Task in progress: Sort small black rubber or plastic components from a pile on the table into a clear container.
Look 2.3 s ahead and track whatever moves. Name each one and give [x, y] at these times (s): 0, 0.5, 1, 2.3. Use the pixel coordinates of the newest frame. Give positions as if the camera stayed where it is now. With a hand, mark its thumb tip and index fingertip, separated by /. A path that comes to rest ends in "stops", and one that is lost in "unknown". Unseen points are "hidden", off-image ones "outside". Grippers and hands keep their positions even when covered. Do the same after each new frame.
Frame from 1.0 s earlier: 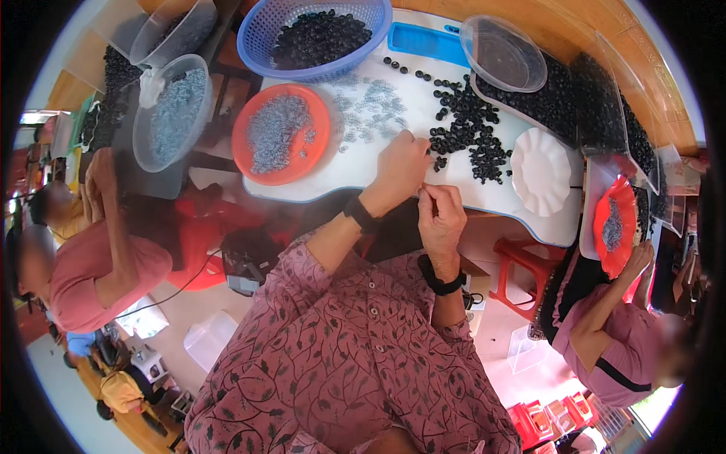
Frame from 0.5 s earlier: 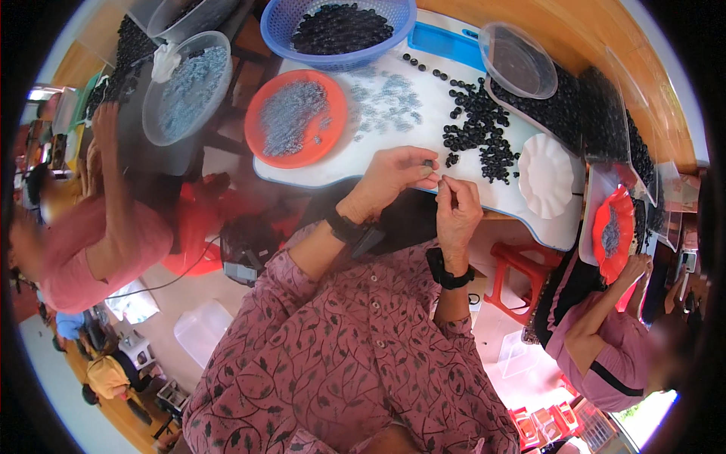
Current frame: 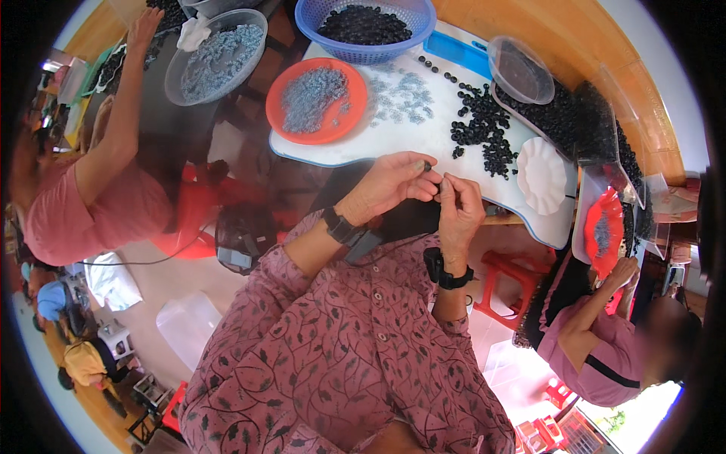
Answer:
left hand: [418, 162]/[434, 162] [421, 171]/[428, 184] [425, 170]/[432, 176] [406, 156]/[419, 161]
right hand: [445, 181]/[447, 177] [433, 185]/[435, 180] [435, 180]/[436, 177] [427, 135]/[428, 131]

